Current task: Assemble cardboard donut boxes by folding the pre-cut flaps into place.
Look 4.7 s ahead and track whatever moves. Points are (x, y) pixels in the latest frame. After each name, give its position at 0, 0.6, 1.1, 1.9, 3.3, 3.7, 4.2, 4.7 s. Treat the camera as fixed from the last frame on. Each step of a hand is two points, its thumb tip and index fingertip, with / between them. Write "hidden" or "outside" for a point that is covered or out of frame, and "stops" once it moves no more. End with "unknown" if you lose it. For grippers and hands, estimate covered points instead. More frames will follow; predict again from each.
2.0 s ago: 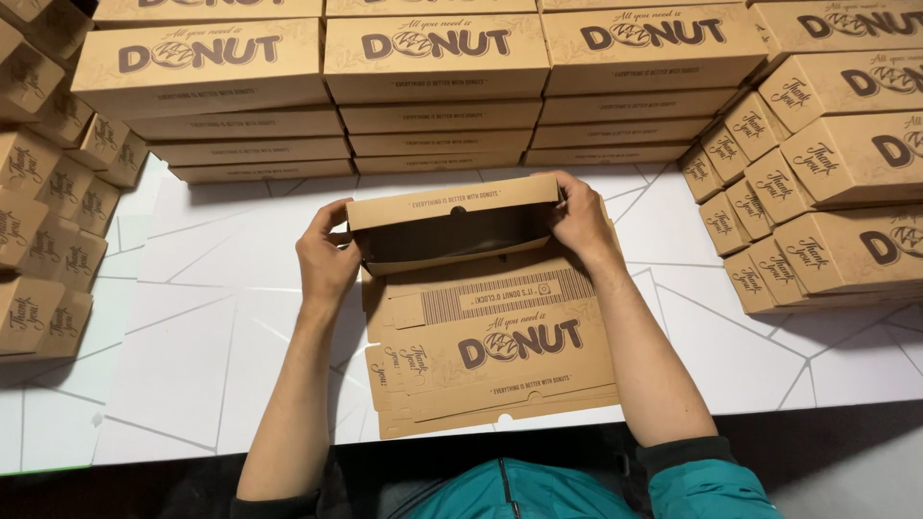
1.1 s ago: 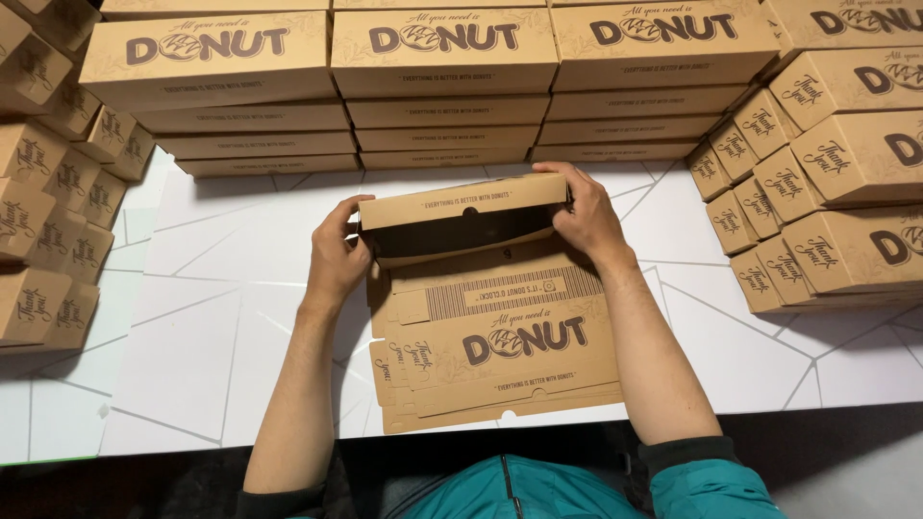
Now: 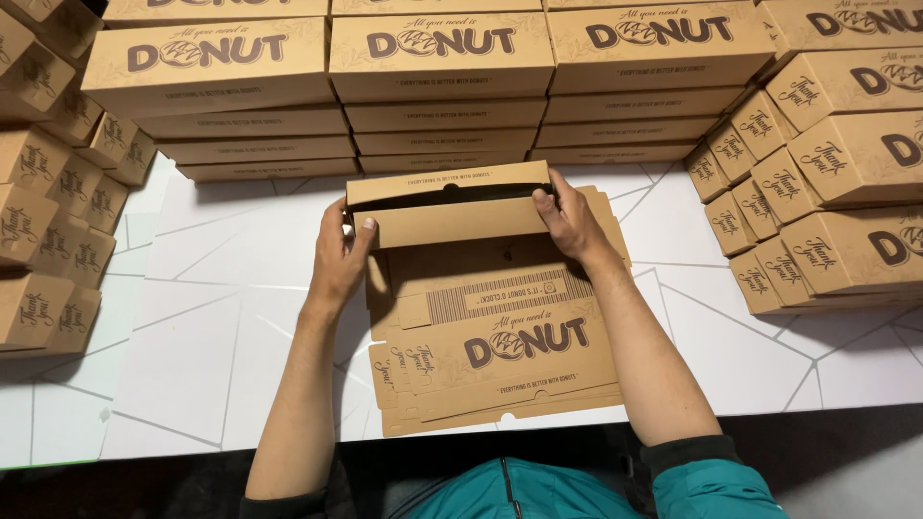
left hand: (372, 215)/(357, 198) (357, 212)/(344, 178) (359, 221)/(341, 168) (348, 230)/(353, 178) (350, 230)/(353, 177) (348, 229)/(358, 187) (347, 227)/(358, 181) (345, 228)/(351, 175)
right hand: (539, 194)/(533, 166) (551, 184)/(544, 184) (555, 184)/(545, 163) (552, 181)/(538, 157) (553, 187)/(538, 154) (554, 186)/(539, 155) (548, 179)/(544, 176) (547, 179)/(545, 178)

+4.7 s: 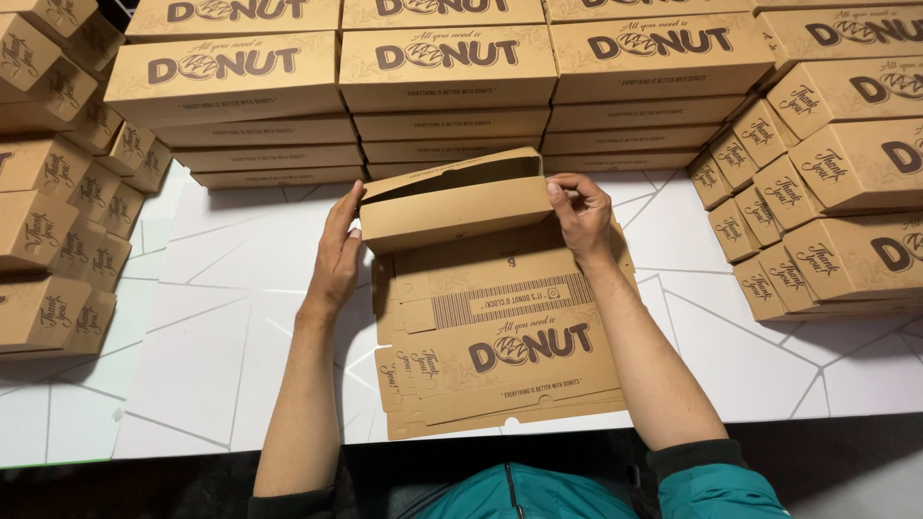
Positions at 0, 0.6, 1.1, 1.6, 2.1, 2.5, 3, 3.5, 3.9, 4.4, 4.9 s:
left hand: (352, 234)/(358, 182) (353, 231)/(366, 195) (390, 241)/(367, 200) (388, 232)/(368, 202) (396, 236)/(398, 214) (447, 253)/(448, 210) (399, 229)/(386, 197) (407, 243)/(399, 194) (431, 245)/(456, 212) (400, 237)/(415, 204) (413, 242)/(412, 200)
right hand: (551, 186)/(549, 185) (548, 184)/(552, 189) (560, 189)/(538, 159) (521, 207)/(528, 183) (514, 206)/(511, 192) (453, 258)/(448, 211) (509, 212)/(529, 171) (520, 227)/(524, 180) (476, 242)/(457, 207) (509, 215)/(532, 163) (530, 217)/(570, 173)

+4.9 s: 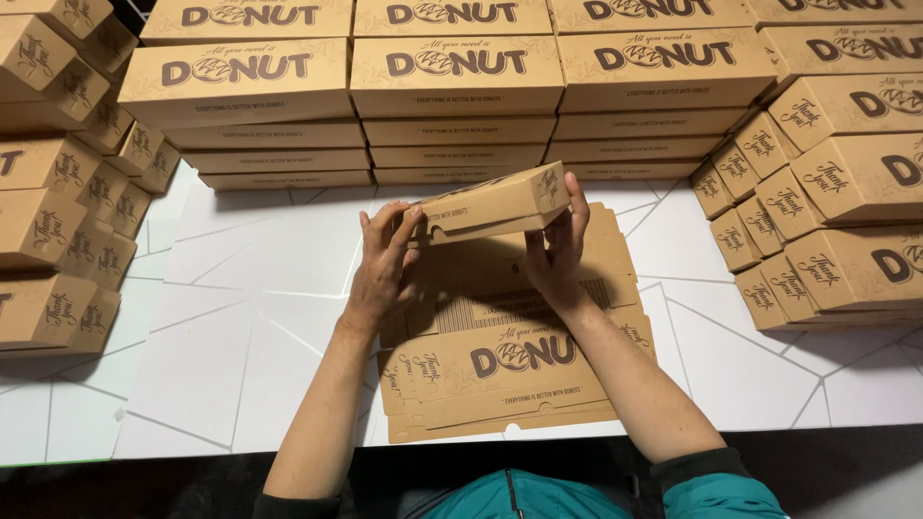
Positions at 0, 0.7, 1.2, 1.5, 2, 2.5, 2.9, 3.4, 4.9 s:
cardboard donut box: (479, 206) (454, 231) (423, 207) (434, 208) (451, 209) (447, 219) (443, 214) (459, 216) (464, 223)
left hand: (418, 249)/(419, 208) (439, 255)/(416, 211) (427, 242)/(440, 223) (443, 253)/(428, 208) (378, 255)/(336, 187) (405, 301)/(371, 225) (391, 265)/(354, 214) (355, 224)/(378, 212) (414, 231)/(400, 224)
right hand: (535, 226)/(575, 184) (484, 254)/(510, 218) (521, 228)/(482, 199) (542, 212)/(508, 196) (555, 204)/(512, 201) (533, 197)/(526, 190) (528, 201)/(522, 192) (547, 214)/(552, 188) (443, 276)/(433, 228)

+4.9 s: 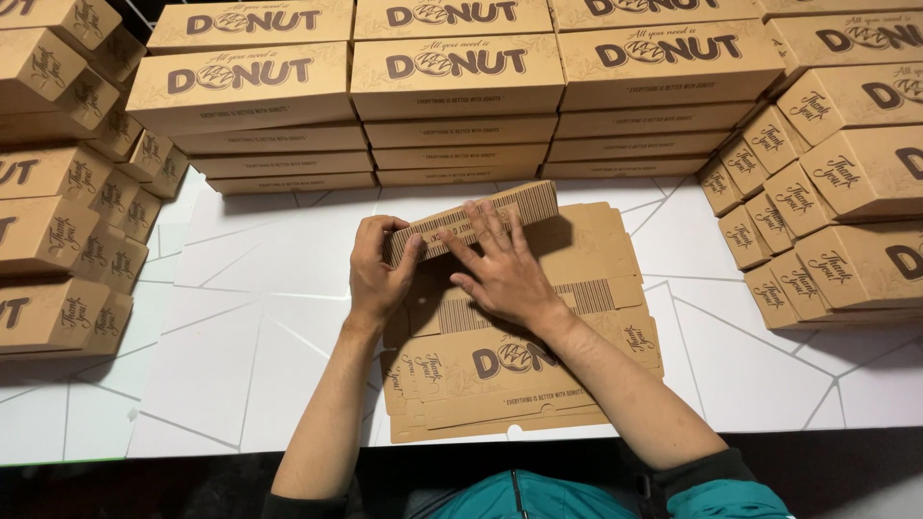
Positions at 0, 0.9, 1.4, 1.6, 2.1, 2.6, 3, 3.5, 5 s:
cardboard donut box: (469, 225) (452, 215) (450, 207) (454, 202) (448, 206) (447, 209) (439, 211) (439, 211) (429, 216)
left hand: (419, 234)/(405, 227) (371, 221)/(363, 201) (398, 235)/(328, 187) (421, 246)/(345, 186) (422, 249)/(343, 203) (429, 243)/(339, 204) (443, 248)/(333, 210) (430, 251)/(335, 211) (431, 257)/(436, 242)
right hand: (449, 279)/(437, 230) (515, 219)/(537, 171) (505, 228)/(544, 167) (508, 223)/(548, 171) (495, 244)/(547, 176) (488, 239)/(540, 180) (477, 251)/(534, 188) (482, 251)/(535, 186) (498, 231)/(528, 182)

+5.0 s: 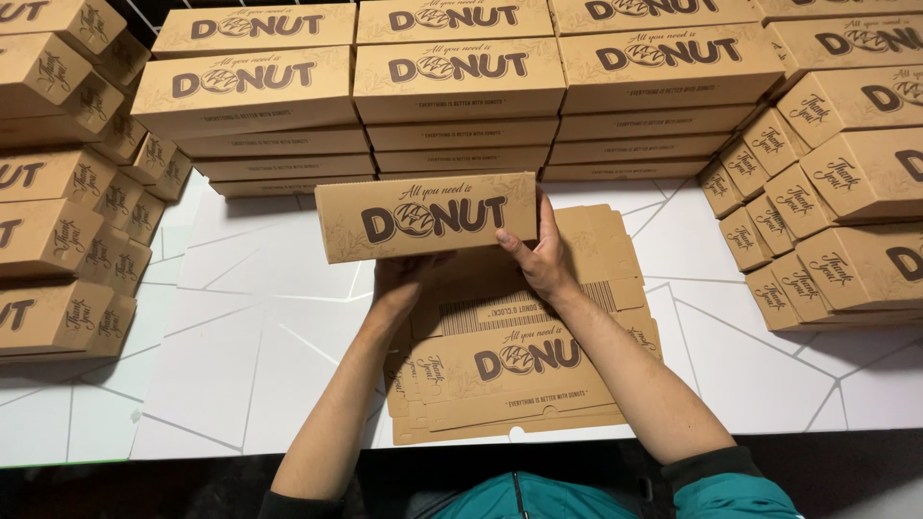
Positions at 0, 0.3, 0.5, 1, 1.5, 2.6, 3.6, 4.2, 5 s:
cardboard donut box: (428, 216) (440, 205) (438, 208) (434, 205) (460, 208) (488, 226) (611, 227) outside outside
left hand: (430, 257)/(436, 243) (440, 261)/(437, 251) (429, 260)/(410, 246) (388, 227)/(396, 209) (364, 220)/(358, 203) (389, 239)/(385, 228) (414, 254)/(402, 230) (434, 274)/(423, 237) (433, 269)/(433, 244)
right hand: (497, 231)/(527, 183) (514, 228)/(541, 186) (502, 226)/(538, 177) (503, 227)/(541, 174) (531, 209)/(556, 176) (552, 215)/(565, 179) (719, 225)/(747, 198) outside outside

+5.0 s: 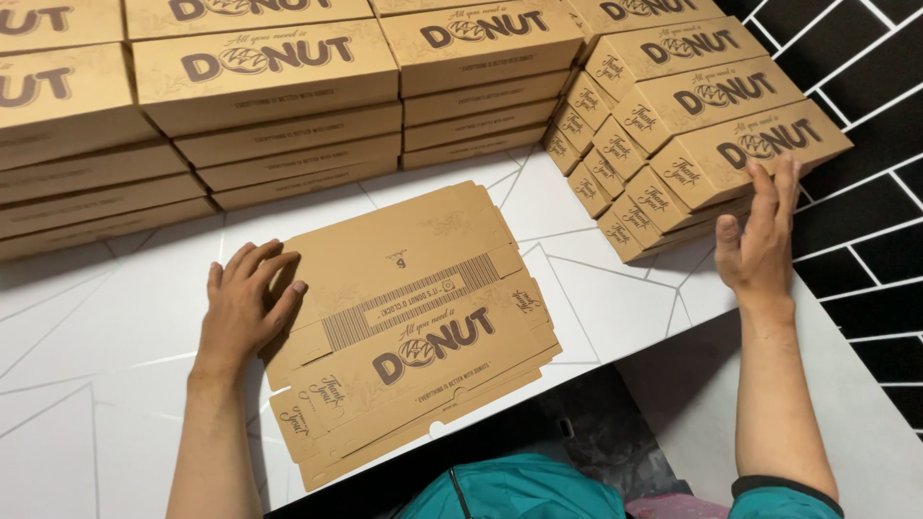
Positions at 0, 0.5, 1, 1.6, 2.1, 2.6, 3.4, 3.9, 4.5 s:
cardboard donut box: (753, 154) (729, 162) stops
flat donut box blank: (408, 313) (408, 313) (402, 310) (396, 299) (391, 300) (395, 238) (399, 292) (392, 289) (393, 271)
left hand: (298, 287)/(293, 260) (323, 294)/(292, 242) (324, 296)/(298, 248) (267, 269)/(274, 249) (260, 267)/(277, 250) (269, 330)/(268, 266) (303, 290)/(268, 228) (304, 297)/(324, 262) (394, 354)/(392, 345)
right hand: (724, 221)/(754, 164) (506, 385)/(485, 292) (500, 371)/(482, 320) (512, 332)/(496, 319) (505, 342)/(499, 336) (562, 206)/(573, 193) (420, 212)/(407, 185) (450, 372)/(431, 326) (443, 321)/(433, 308)

